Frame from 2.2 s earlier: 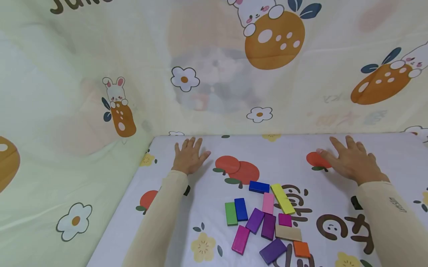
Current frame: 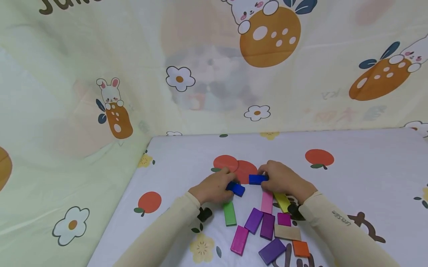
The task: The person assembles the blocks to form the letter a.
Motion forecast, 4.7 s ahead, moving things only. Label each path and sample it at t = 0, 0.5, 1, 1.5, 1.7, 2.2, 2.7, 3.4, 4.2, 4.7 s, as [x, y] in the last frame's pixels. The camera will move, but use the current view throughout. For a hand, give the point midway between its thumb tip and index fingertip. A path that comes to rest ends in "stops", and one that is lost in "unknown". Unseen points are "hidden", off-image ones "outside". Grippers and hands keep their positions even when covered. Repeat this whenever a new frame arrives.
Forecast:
blue rectangular block: [236, 189] [238, 176] [242, 167] [244, 162] [245, 160] [246, 157] [248, 156] stops
blue rectangular block: [258, 179] [263, 173] [265, 166] [263, 161] [263, 159] [264, 157] [264, 155] [265, 153] stops
left hand: [242, 186] [242, 177] [246, 165] [248, 161] [248, 159] [250, 155] [251, 153] stops
right hand: [265, 179] [271, 174] [275, 166] [273, 160] [272, 158] [273, 156] [274, 153] [275, 151] stops

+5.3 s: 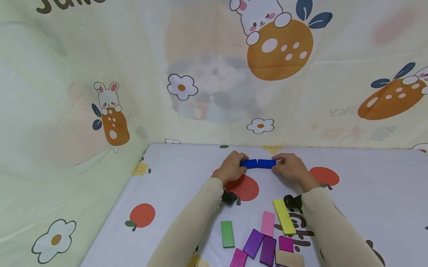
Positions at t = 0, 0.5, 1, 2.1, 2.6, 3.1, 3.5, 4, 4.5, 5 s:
green rectangular block: [227, 234] [227, 234] [227, 234] [227, 234] [227, 234] [227, 234] [227, 234] [227, 234] [227, 232] [226, 225]
long yellow block: [284, 217] [284, 217] [284, 217] [284, 217] [284, 217] [284, 217] [284, 217] [284, 217] [283, 215] [288, 205]
left hand: [253, 162] [253, 162] [253, 162] [253, 162] [253, 162] [253, 162] [251, 164] [243, 203] [241, 230] [240, 224]
right hand: [277, 163] [277, 163] [277, 163] [278, 162] [278, 162] [278, 161] [280, 172] [284, 203] [282, 212] [288, 199]

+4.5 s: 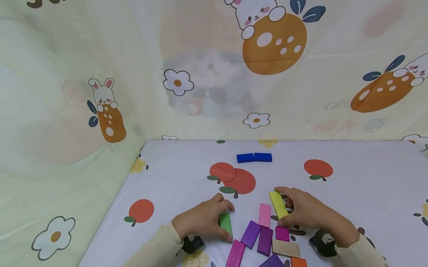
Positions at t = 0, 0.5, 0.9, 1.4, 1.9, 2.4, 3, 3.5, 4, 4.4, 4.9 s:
green rectangular block: [225, 225] [224, 218] [223, 209] [224, 199] [227, 196] [241, 189] [259, 181] [262, 180] stops
long yellow block: [280, 207] [284, 197] [285, 184] [285, 180] [283, 168] [281, 166] stops
left hand: [239, 222] [237, 217] [235, 209] [228, 197] [234, 194] [246, 188] [263, 180] [266, 179] stops
right hand: [279, 204] [284, 192] [287, 180] [289, 181] [289, 172] [287, 171] stops

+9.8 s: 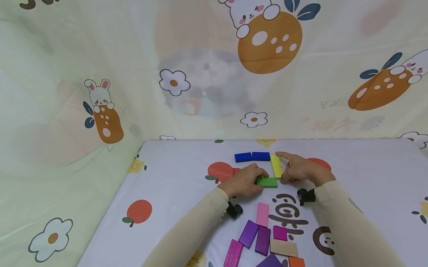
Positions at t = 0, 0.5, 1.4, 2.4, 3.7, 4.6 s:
light pink block: [262, 214] [262, 214] [262, 216] [243, 186] [247, 182] [247, 182]
small magenta square block: [280, 233] [280, 233] [280, 233] [280, 232] [289, 211] [288, 190]
left hand: [270, 181] [268, 179] [266, 209] [247, 185] [251, 182] [252, 182]
right hand: [283, 166] [284, 166] [287, 178] [282, 228] [289, 209] [291, 190]

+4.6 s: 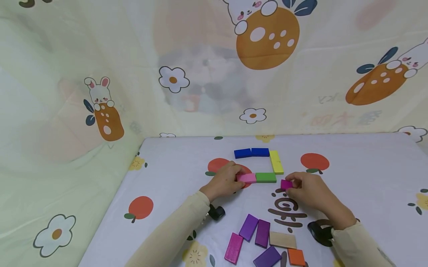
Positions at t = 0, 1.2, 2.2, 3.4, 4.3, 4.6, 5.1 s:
small magenta square block: [287, 185] [282, 178] stops
right hand: [290, 185] [288, 178] stops

